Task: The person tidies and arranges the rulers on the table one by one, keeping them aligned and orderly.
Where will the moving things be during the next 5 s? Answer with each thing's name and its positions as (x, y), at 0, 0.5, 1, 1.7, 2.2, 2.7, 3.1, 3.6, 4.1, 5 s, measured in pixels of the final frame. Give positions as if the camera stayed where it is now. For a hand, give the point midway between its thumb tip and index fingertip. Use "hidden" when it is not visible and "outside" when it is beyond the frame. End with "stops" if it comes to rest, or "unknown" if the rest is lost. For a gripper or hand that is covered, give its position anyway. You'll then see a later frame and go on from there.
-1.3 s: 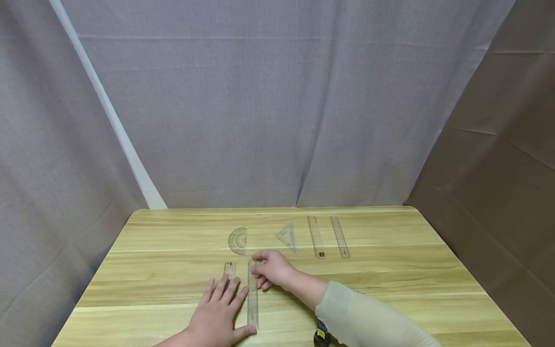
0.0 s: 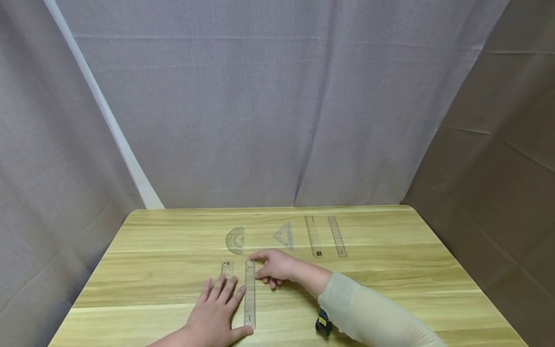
clear ruler with rounded end: (250, 294) (252, 293) (253, 291) (252, 292) (259, 301) stops
right hand: (261, 266) (262, 267) (262, 266) (262, 265) (267, 263) (278, 266) (290, 269) (299, 267) (305, 261) (320, 243)

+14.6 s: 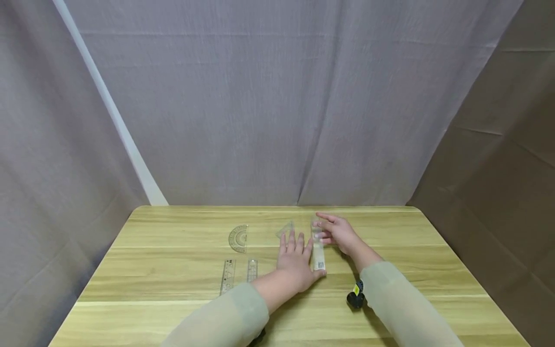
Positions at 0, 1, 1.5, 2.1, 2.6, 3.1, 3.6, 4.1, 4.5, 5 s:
clear ruler with black square label: (318, 246) (312, 258) (306, 261) (299, 268) (292, 274) (284, 281) (279, 285) (277, 289) stops
right hand: (327, 217) (321, 227) (315, 230) (308, 235) (301, 240) (292, 246) (288, 251) (284, 254) (282, 257) (281, 258)

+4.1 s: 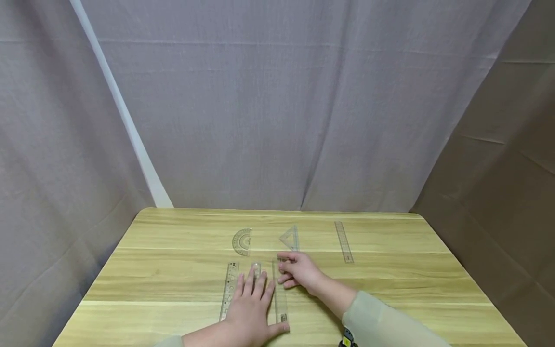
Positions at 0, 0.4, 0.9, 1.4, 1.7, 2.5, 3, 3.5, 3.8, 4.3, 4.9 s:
right hand: (287, 258) (286, 260) (284, 261) (285, 262) (285, 263) (286, 266) (287, 267) (287, 266) (289, 262) (299, 259) (306, 262)

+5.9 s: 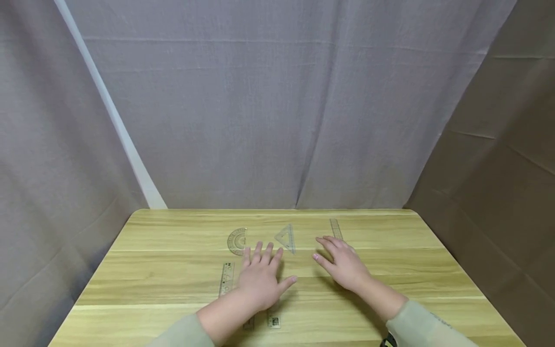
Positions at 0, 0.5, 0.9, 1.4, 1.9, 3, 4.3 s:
left hand: (298, 260) (307, 258) (317, 258) (333, 262) unknown
right hand: (324, 246) (339, 236) (344, 231) (346, 227) (347, 227) (347, 221) (343, 221)

